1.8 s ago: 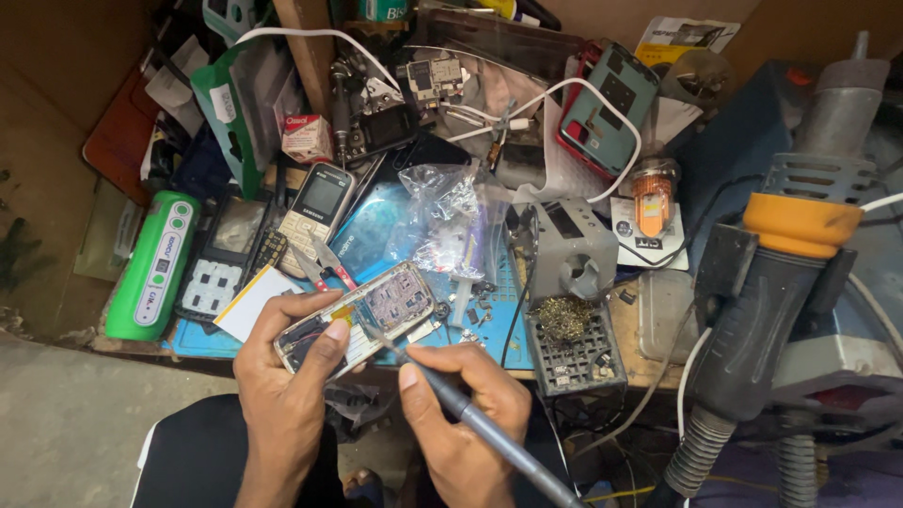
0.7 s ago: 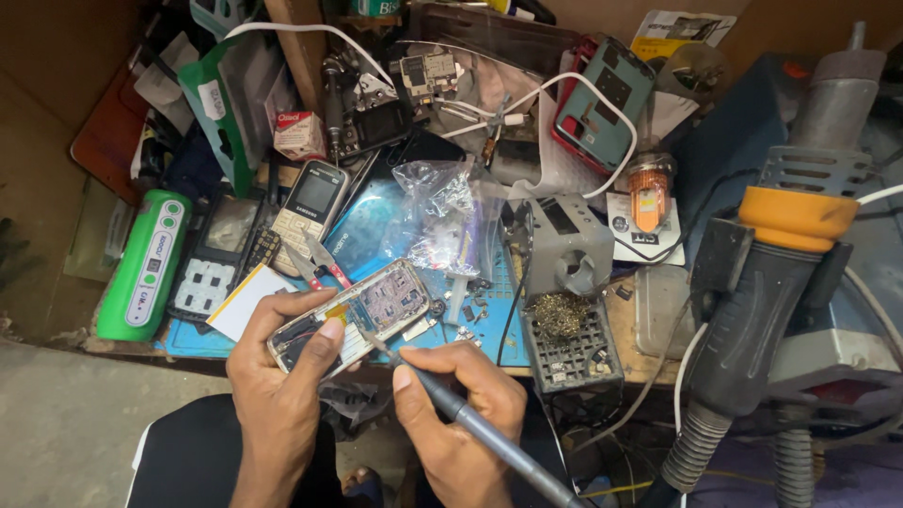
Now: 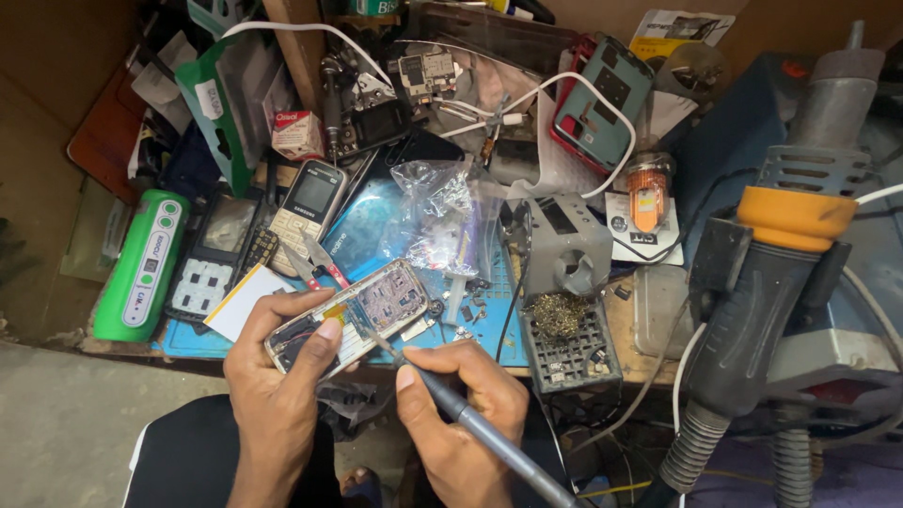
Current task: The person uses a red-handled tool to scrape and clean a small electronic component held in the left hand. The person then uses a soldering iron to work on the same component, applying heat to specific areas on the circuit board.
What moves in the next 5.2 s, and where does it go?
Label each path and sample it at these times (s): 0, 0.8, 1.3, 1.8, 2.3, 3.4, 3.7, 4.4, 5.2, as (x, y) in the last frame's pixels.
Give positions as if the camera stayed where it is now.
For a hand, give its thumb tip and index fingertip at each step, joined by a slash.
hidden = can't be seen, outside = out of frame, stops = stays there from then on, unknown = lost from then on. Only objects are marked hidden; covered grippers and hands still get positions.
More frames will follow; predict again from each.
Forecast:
right hand: (402, 373)/(412, 359) (402, 375)/(412, 364) (401, 375)/(412, 363) (406, 374)/(413, 363) (407, 369)/(414, 359) (400, 362)/(408, 344) (394, 357)/(401, 337) (395, 356)/(403, 339) (402, 357)/(409, 345)

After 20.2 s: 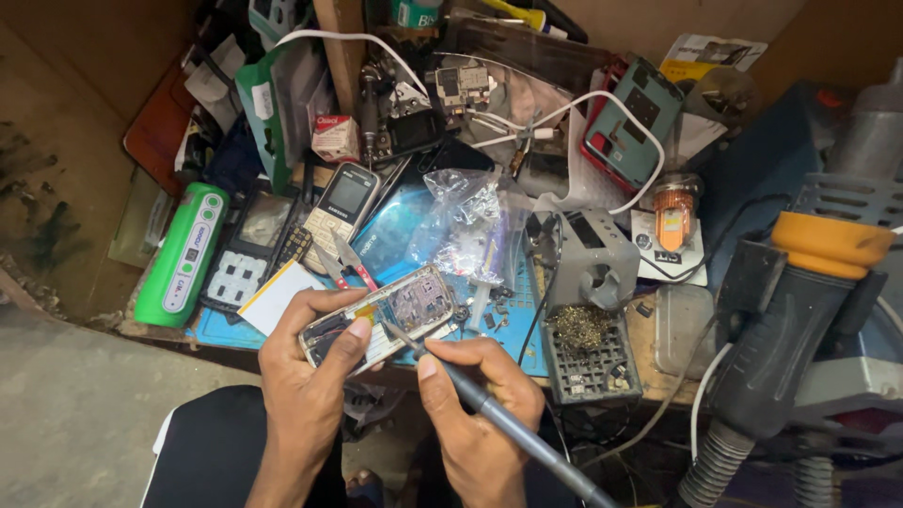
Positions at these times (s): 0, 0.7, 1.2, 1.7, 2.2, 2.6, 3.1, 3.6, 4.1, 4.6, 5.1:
gray-blue soldering iron: (494, 411) (521, 417) (648, 444) (642, 454) (629, 450) (634, 435) (644, 449) (642, 451) (591, 472) (488, 417) (481, 416)
right hand: (425, 362)/(430, 348) (469, 381)/(475, 358) (618, 419)/(641, 387) (611, 431)/(628, 394) (598, 430)/(619, 383) (607, 407)/(620, 369) (612, 417)/(621, 379) (613, 426)/(615, 381) (562, 458)/(552, 429) (436, 378)/(441, 355) (431, 376)/(436, 356)

